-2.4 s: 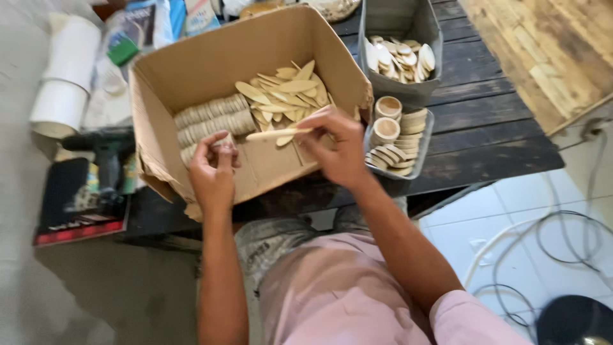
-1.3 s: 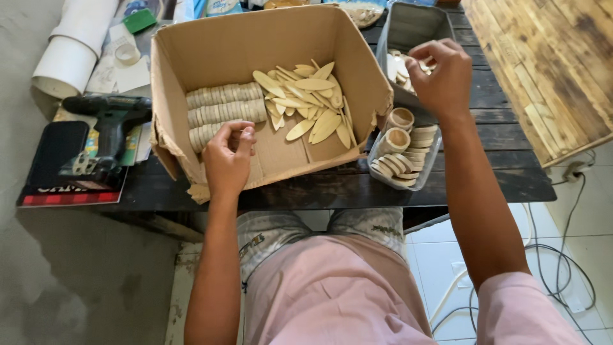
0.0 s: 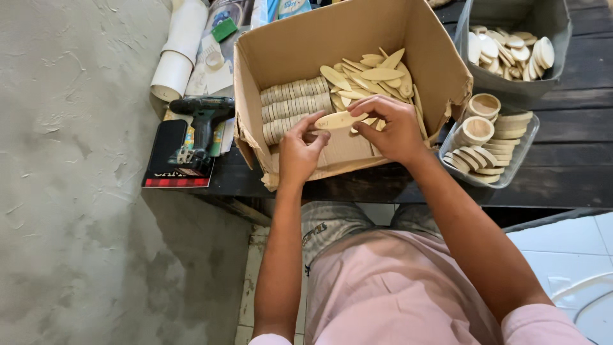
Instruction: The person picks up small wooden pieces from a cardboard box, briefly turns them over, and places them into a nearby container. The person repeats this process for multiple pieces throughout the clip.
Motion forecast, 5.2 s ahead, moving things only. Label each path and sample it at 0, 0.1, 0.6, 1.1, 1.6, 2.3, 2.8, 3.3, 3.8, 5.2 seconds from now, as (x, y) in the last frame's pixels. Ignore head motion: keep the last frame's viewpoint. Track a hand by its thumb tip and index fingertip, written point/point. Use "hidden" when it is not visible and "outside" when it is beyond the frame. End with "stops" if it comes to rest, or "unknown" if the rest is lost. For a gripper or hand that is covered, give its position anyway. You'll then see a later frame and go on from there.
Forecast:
oval wooden piece: (340, 120) (337, 121) (338, 119) (338, 120) (334, 129) (332, 133) (339, 132) (340, 134) (341, 134) (380, 116)
left hand: (326, 135)/(323, 112) (324, 136)/(321, 108) (323, 134)/(323, 110) (321, 134)/(321, 112) (316, 133)/(316, 108) (322, 141)/(327, 106) (326, 139)/(332, 106) (329, 134)/(334, 111) (325, 137)/(334, 111) (310, 119)/(314, 110)
right hand: (348, 125)/(350, 115) (346, 128)/(347, 118) (353, 120)/(353, 108) (356, 122)/(353, 109) (343, 139)/(341, 132) (337, 149)/(335, 152) (341, 146)/(345, 140) (340, 155)/(346, 140) (339, 155)/(348, 141) (400, 129)/(393, 132)

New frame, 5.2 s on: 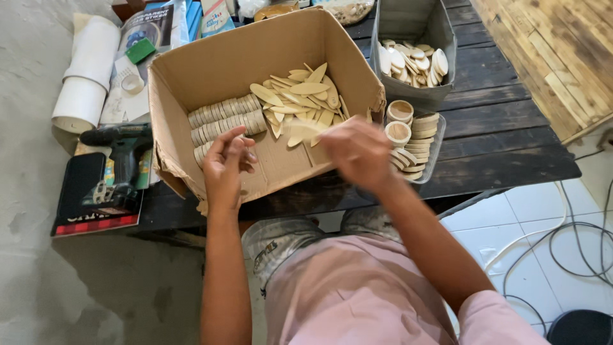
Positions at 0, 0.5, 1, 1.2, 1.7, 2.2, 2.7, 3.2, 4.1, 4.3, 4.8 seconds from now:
oval wooden piece: (306, 129) (407, 43) hidden hidden hidden hidden hidden hidden hidden hidden hidden
oval wooden piece: hidden (298, 136) (298, 136) (298, 136) (293, 141) (279, 155) (264, 144) (265, 130) (265, 143) (262, 148) (271, 150)
left hand: (239, 139)/(242, 128) (239, 140)/(245, 133) (240, 140)/(248, 135) (241, 142)/(248, 136) (239, 143)/(246, 134) (259, 152)/(256, 131) (245, 143)/(243, 137) (243, 142)/(243, 136) (243, 146)/(246, 133) (247, 144)/(247, 127) (260, 145)/(264, 134)
right hand: (326, 140)/(319, 143) (414, 41)/(410, 40) (392, 55)/(392, 52) (370, 50)/(364, 45) (298, 147)/(284, 145) (274, 144)/(276, 137) (274, 165)/(272, 154) (283, 126)/(280, 125) (280, 158)/(279, 148) (277, 167)/(276, 160) (274, 167)/(276, 156)

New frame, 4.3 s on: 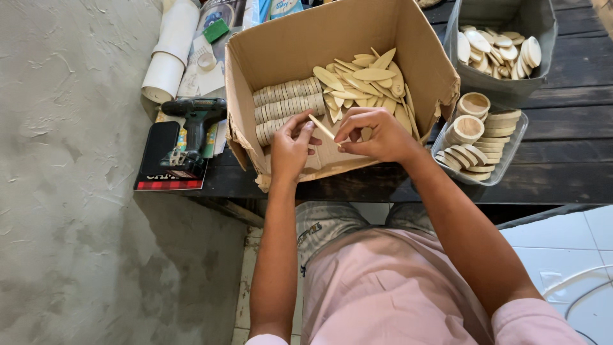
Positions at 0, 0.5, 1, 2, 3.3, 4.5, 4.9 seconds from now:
oval wooden piece: (324, 129) (331, 132) (328, 131) (330, 126) (471, 23) hidden hidden
left hand: (309, 125)/(311, 108) (321, 127)/(326, 117) (313, 126)/(316, 111) (305, 123)/(311, 116) (304, 120)/(313, 122) stops
right hand: (336, 149)/(337, 142) (334, 150)/(338, 138) (334, 151)/(340, 139) (340, 138)/(343, 122) (510, 26)/(503, 29) (374, 119)/(360, 117) (377, 117)/(378, 120)

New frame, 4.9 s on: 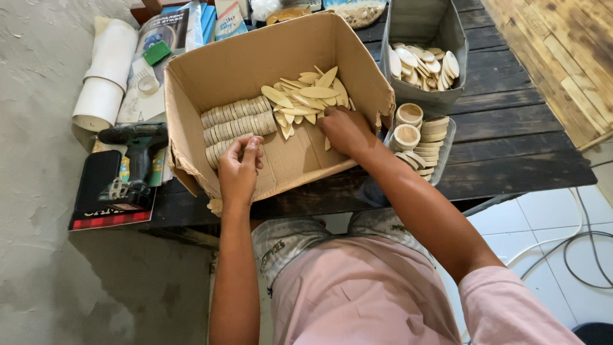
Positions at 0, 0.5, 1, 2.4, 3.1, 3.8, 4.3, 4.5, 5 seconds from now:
oval wooden piece: hidden (281, 133) (280, 135) (274, 142) (276, 151) (280, 138) (282, 141) (277, 144) (363, 102)
left hand: (254, 140)/(261, 139) (274, 156)/(258, 127) (269, 152)/(263, 131) (256, 148)/(253, 125) (256, 140)/(257, 136) (252, 141)/(258, 135) (255, 142)/(262, 142) (249, 141)/(258, 139) (254, 142)/(260, 140)
right hand: (326, 129)/(327, 132) (292, 136)/(282, 122) (298, 136)/(295, 120) (292, 156)/(292, 145) (291, 170)/(294, 162) (297, 139)/(297, 133) (299, 136)/(296, 125) (292, 149)/(291, 138) (387, 114)/(388, 114)

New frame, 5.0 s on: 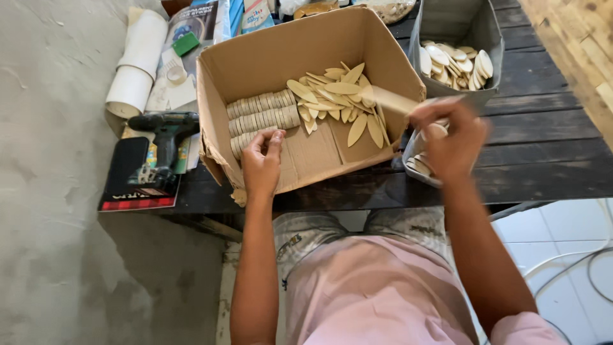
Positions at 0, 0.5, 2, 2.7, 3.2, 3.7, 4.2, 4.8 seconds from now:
oval wooden piece: (390, 100) (461, 66) hidden hidden hidden hidden hidden hidden
oval wooden piece: (357, 129) (357, 129) hidden (315, 122) (310, 133) stops
left hand: (278, 136)/(284, 134) (277, 133)/(286, 137) (278, 136)/(285, 135) (299, 149)/(296, 124) (293, 144)/(291, 126) stops
right hand: (415, 113)/(415, 113) (463, 62)/(468, 68) (352, 144)/(347, 146) (338, 121)/(334, 112) (333, 133)/(333, 124) (333, 134)/(333, 126) stops

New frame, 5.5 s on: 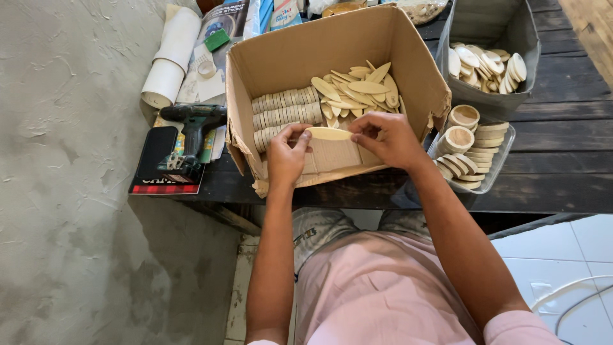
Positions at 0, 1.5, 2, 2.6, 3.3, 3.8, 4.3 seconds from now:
oval wooden piece: (329, 134) (336, 133) (335, 137) (534, 12) hidden hidden hidden
right hand: (353, 138)/(352, 132) (359, 127)/(357, 124) (357, 133)/(356, 131) (564, 9)/(565, 26) (498, 40)/(498, 50) (340, 120)/(334, 97) (341, 109)/(340, 103)

